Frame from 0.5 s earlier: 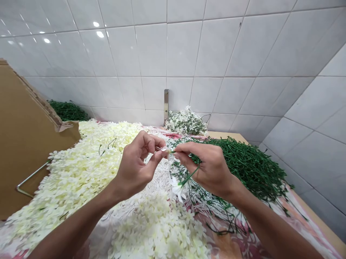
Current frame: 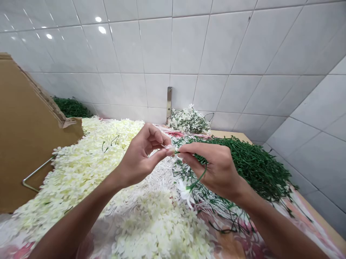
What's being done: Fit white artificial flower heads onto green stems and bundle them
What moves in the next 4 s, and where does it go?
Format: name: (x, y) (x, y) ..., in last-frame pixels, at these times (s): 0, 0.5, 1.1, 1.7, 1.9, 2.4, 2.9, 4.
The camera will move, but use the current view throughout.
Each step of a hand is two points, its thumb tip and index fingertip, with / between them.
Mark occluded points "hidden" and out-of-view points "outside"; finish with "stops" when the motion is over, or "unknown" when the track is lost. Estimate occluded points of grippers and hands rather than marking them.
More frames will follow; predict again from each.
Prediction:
green stem with white flower heads: (198, 179) (199, 179) (194, 170) (193, 169) (194, 173) (190, 176) (186, 171) (195, 167)
left hand: (172, 151)/(159, 145) (173, 150)/(166, 145) (169, 153)/(170, 151) (167, 156)/(165, 153) (167, 156)/(164, 154) (166, 157)/(164, 155) (169, 155)/(166, 153) (163, 141)/(165, 136)
right hand: (182, 154)/(179, 156) (183, 153)/(180, 157) (178, 153)/(175, 153) (177, 155)/(178, 161) (177, 155)/(177, 159) (179, 158)/(179, 165) (179, 159)/(177, 164) (179, 151)/(178, 154)

